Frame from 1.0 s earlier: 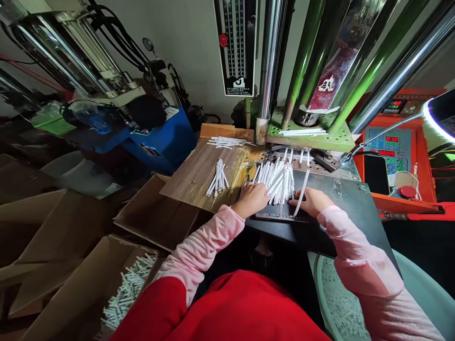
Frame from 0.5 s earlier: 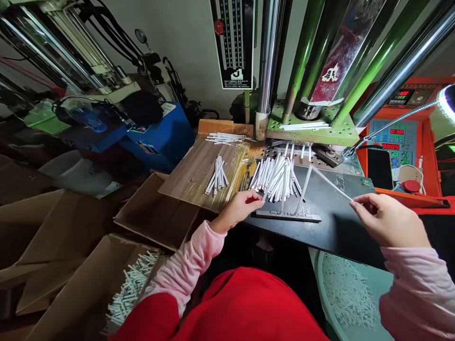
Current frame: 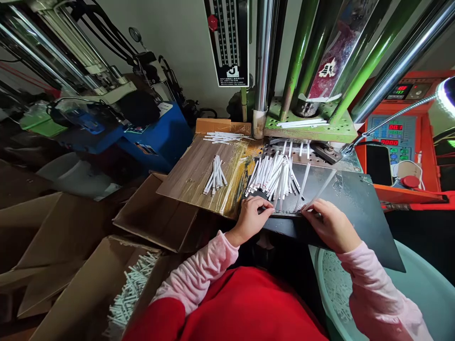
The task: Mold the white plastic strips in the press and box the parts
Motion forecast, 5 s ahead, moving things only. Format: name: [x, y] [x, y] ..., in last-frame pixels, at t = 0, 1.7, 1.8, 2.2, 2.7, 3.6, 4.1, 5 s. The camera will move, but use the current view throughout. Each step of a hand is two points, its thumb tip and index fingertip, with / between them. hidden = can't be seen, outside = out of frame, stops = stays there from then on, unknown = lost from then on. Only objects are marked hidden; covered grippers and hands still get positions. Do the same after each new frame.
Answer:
slotted metal bar: [286, 215] [284, 202] [282, 198] [281, 199] [272, 183] [295, 135] [295, 129] hidden
slotted metal bar: hidden [296, 122] hidden hidden hidden [292, 212] stops
molded set of four white strips: [296, 150] [296, 150] [296, 150] hidden hidden [291, 247] stops
white plastic strip: [320, 190] [312, 193] [307, 184] [305, 185] [293, 152] [313, 152] [307, 140] [309, 141]
left hand: [272, 209]/[272, 211] [260, 203]/[262, 201] [258, 201]/[260, 200] [256, 200]/[259, 198] [246, 186]/[246, 183] [277, 141]/[281, 135] unknown

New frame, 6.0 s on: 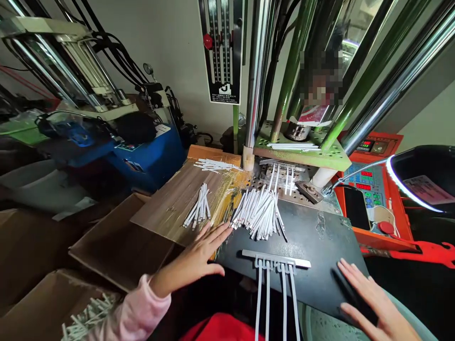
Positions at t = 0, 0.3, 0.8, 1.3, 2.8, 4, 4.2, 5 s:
slotted metal bar: [276, 259] [276, 259] [276, 259] [276, 259] [271, 266] stops
molded set of four white strips: [276, 298] [276, 298] [276, 298] [276, 298] [270, 201] hidden hidden hidden
left hand: [223, 261]/[236, 227] [216, 258]/[231, 233] [206, 256]/[230, 232] [212, 256]/[230, 232] [266, 221]/[275, 231] [243, 220]/[240, 221] [237, 224]/[238, 225] [253, 247]/[250, 251]
right hand: [341, 299]/[336, 264] [337, 308]/[329, 276] [351, 313]/[331, 275] [349, 309]/[332, 274] [276, 274]/[277, 267] unknown

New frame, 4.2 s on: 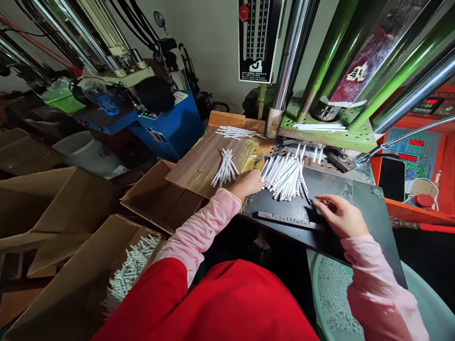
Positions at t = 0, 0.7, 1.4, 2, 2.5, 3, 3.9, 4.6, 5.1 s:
slotted metal bar: [290, 222] [290, 222] [290, 222] [290, 222] [290, 222] [290, 222] [290, 222] [291, 207] [292, 212]
white plastic strip: hidden hidden [318, 192] [308, 195] [308, 195] [308, 195] [308, 195] [301, 188] [305, 196]
white plastic strip: hidden [277, 180] [284, 188] [292, 192] [292, 192] [292, 192] [292, 192] [286, 182] [289, 188]
white plastic strip: hidden hidden hidden hidden hidden [366, 200] [338, 206] [312, 189] [313, 201]
left hand: [259, 185]/[260, 187] [276, 203]/[273, 206] [286, 214]/[285, 217] [270, 183]/[267, 186] [270, 190]/[268, 193] [278, 210]/[276, 213] [278, 221]/[276, 216] [272, 207]/[272, 204] [272, 212]/[273, 206]

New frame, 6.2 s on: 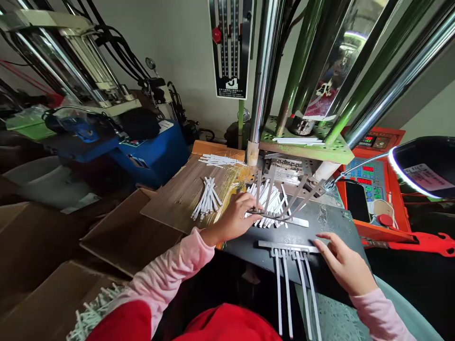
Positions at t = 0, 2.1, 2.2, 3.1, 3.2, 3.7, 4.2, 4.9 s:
left hand: [262, 215]/[262, 212] [274, 168]/[286, 161] [271, 170]/[286, 162] [211, 243]/[234, 220] [212, 244]/[234, 220] [216, 242]/[234, 220] [265, 253]/[271, 242] [294, 261]/[300, 251]

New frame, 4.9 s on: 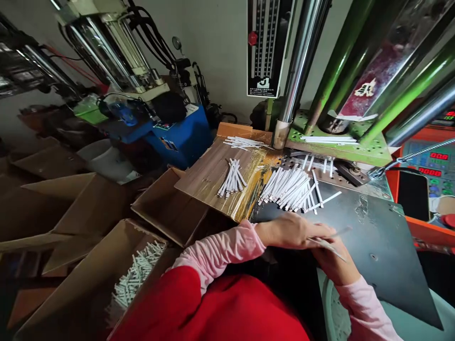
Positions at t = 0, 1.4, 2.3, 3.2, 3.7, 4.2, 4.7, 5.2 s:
white plastic strip: hidden hidden [361, 212] [318, 208] stops
white plastic strip: hidden hidden hidden hidden hidden [351, 203] [365, 243] [336, 212]
white plastic strip: hidden hidden hidden hidden hidden [270, 192] [282, 204] [290, 201]
left hand: [321, 245]/[329, 237] [271, 195]/[270, 196] [292, 227]/[291, 230] [292, 207]/[291, 209] [277, 201]/[276, 203] [279, 217]/[272, 218] [284, 224]/[286, 194] [284, 225]/[287, 191]
right hand: [306, 239]/[301, 237] [400, 255]/[392, 247] [373, 238]/[372, 235] [314, 228]/[313, 228] [296, 210]/[293, 209] [389, 204]/[403, 198] [402, 272]/[396, 269] [319, 232]/[319, 236]

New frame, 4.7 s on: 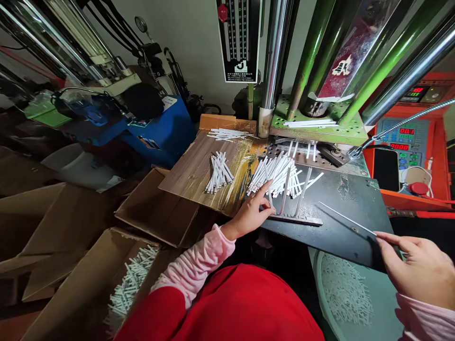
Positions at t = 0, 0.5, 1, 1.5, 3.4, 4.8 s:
slotted metal bar: [291, 219] [291, 219] [291, 219] [291, 219] [292, 179] hidden
white plastic strip: [303, 192] [303, 192] [303, 192] [303, 192] [302, 153] hidden
white plastic strip: [286, 191] [286, 191] [286, 191] [286, 191] [282, 153] hidden
white plastic strip: [348, 219] [320, 194] [331, 202] [316, 197] [314, 155] hidden
white plastic strip: [271, 192] [278, 189] [278, 189] [276, 190] [272, 149] hidden
left hand: [274, 212]/[274, 183] [273, 213]/[274, 179] [275, 212]/[273, 180] [258, 190]/[258, 166] [271, 184]/[271, 181] unknown
right hand: [379, 240]/[374, 238] [306, 215]/[307, 218] [307, 215]/[308, 219] [321, 198]/[319, 192] [328, 211]/[329, 211] [312, 134]/[307, 133]

